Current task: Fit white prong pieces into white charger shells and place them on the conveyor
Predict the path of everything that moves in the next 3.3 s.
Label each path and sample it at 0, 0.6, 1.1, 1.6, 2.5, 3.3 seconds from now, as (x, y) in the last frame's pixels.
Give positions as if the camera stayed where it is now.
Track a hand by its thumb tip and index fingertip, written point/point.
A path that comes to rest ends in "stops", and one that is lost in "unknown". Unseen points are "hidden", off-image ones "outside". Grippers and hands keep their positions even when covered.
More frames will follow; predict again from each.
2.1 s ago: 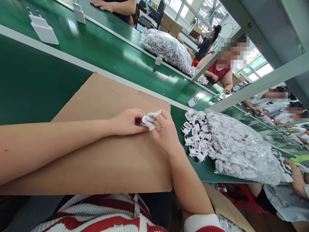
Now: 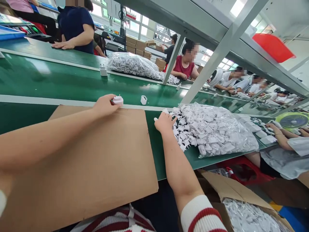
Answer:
white charger shell: (117, 101) (107, 94) stops
white prong piece: (116, 98) (106, 88) stops
white charger shell: (143, 100) (143, 100) (125, 106) (114, 132) (106, 136) (114, 134)
white prong piece: hidden (142, 118) (142, 119) (132, 128) (124, 132) (120, 129)
left hand: (122, 106)/(118, 103) (141, 98)/(130, 93) (130, 111)/(128, 109) (123, 137)/(123, 130) (123, 140)/(121, 140) (124, 138)/(122, 133)
right hand: (158, 119)/(160, 115) (141, 116)/(146, 117) (142, 117)/(142, 114) (130, 130)/(130, 125) (125, 134)/(119, 135) (121, 134)/(118, 128)

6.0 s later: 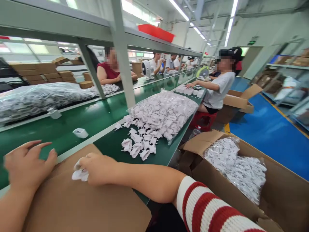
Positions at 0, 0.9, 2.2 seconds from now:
white charger shell: (80, 133) (40, 171) outside
white prong piece: (79, 174) (87, 160) (72, 197)
right hand: (83, 180)/(77, 169) (90, 165)/(85, 162) (86, 194)/(77, 204)

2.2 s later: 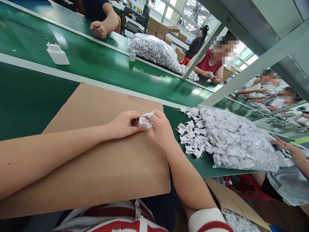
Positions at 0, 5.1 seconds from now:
white charger shell: (143, 122) (67, 63)
white prong piece: (148, 119) (63, 56)
right hand: (153, 126)/(147, 125) (152, 115)/(150, 112)

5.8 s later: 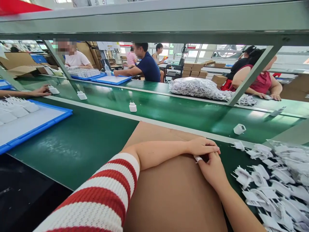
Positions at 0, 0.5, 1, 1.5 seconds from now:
left hand: (219, 150)/(218, 154) (219, 147)/(215, 151) (213, 141)/(213, 145) (212, 140)/(210, 142)
right hand: (198, 156)/(200, 150) (201, 154)/(199, 148) (202, 152)/(201, 151) (234, 153)/(242, 148)

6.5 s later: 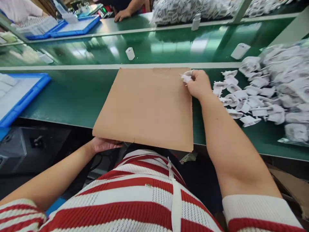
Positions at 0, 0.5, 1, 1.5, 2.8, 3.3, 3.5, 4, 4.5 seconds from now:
white charger shell: (130, 53) (130, 53) (130, 53) (130, 53) (130, 53) (142, 56) (146, 57) (152, 58) (164, 60)
white prong piece: (186, 77) (186, 78) (185, 78) (185, 78) (184, 80) (181, 78) (182, 76) (182, 75) (178, 75)
white charger shell: (240, 51) (240, 51) (240, 51) (240, 51) (240, 51) (240, 51) (240, 51) (240, 51) (164, 38)
left hand: (117, 127)/(122, 131) (121, 136)/(126, 141) unknown

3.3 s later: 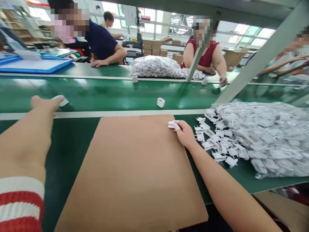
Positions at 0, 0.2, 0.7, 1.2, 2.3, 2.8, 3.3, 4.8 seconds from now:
white charger shell: (134, 110) (137, 109) (141, 106) (154, 111) (151, 134) (151, 133) (151, 133) (158, 142)
white prong piece: (172, 125) (172, 123) (173, 123) (169, 123) (175, 133) (175, 133) (171, 131) (159, 142)
white charger shell: (161, 102) (161, 102) (161, 102) (153, 103) (149, 127) stops

